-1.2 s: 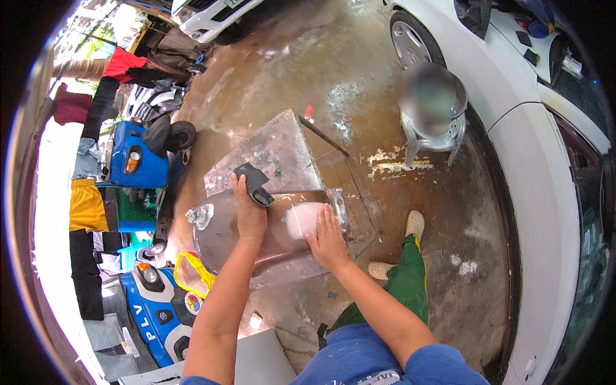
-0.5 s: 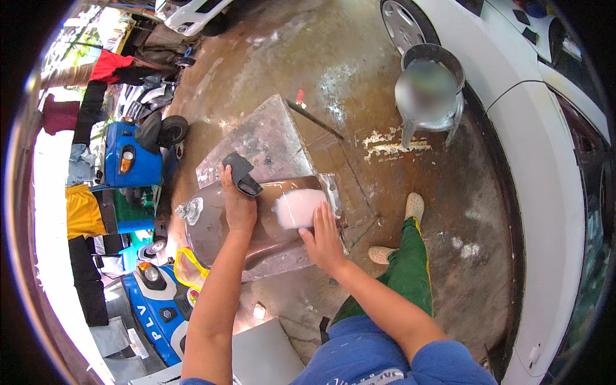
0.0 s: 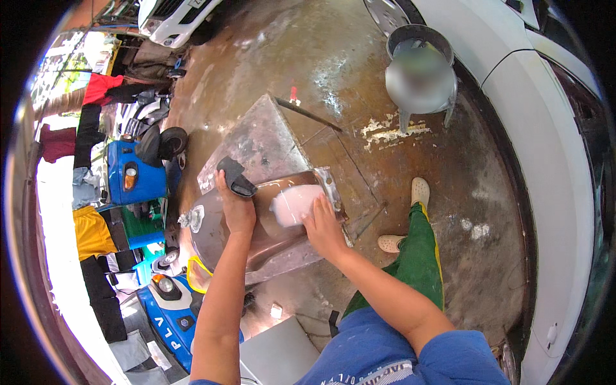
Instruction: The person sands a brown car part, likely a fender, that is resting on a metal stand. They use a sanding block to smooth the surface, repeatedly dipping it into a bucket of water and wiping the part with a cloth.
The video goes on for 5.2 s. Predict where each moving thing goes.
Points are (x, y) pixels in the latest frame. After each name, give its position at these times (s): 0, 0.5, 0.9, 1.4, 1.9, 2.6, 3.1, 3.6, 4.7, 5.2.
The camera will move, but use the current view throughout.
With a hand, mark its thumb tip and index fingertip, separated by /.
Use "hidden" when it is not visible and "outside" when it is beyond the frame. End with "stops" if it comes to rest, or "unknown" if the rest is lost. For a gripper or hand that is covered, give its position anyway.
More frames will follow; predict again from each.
black sanding block wrapped in sandpaper: (237, 178) (236, 180) (237, 177) (237, 177) (237, 177) (238, 177) (246, 173) (247, 169) (394, 85) (410, 64)
right hand: (304, 216)/(318, 198) (289, 241)/(301, 211) (276, 205)/(286, 176) (283, 231)/(294, 196) (294, 253)/(301, 218) (298, 249)/(306, 218) (288, 243)/(293, 210) (347, 247)/(345, 212) (396, 82)/(396, 80) (422, 88)/(426, 85)

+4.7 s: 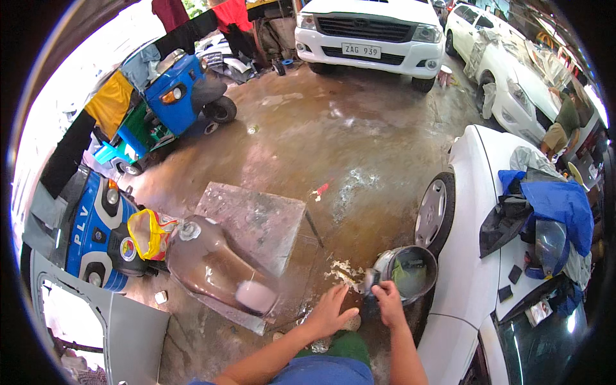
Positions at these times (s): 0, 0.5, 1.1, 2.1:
black sanding block wrapped in sandpaper: (372, 287) (394, 282) (416, 277) (364, 270)
left hand: (354, 311)/(345, 287) (336, 336)/(329, 327) (381, 299)/(384, 276) (349, 276)/(351, 262)
right hand: (374, 288)/(377, 284) (396, 280)/(402, 280) (425, 268)/(415, 268) (369, 285)/(381, 259)

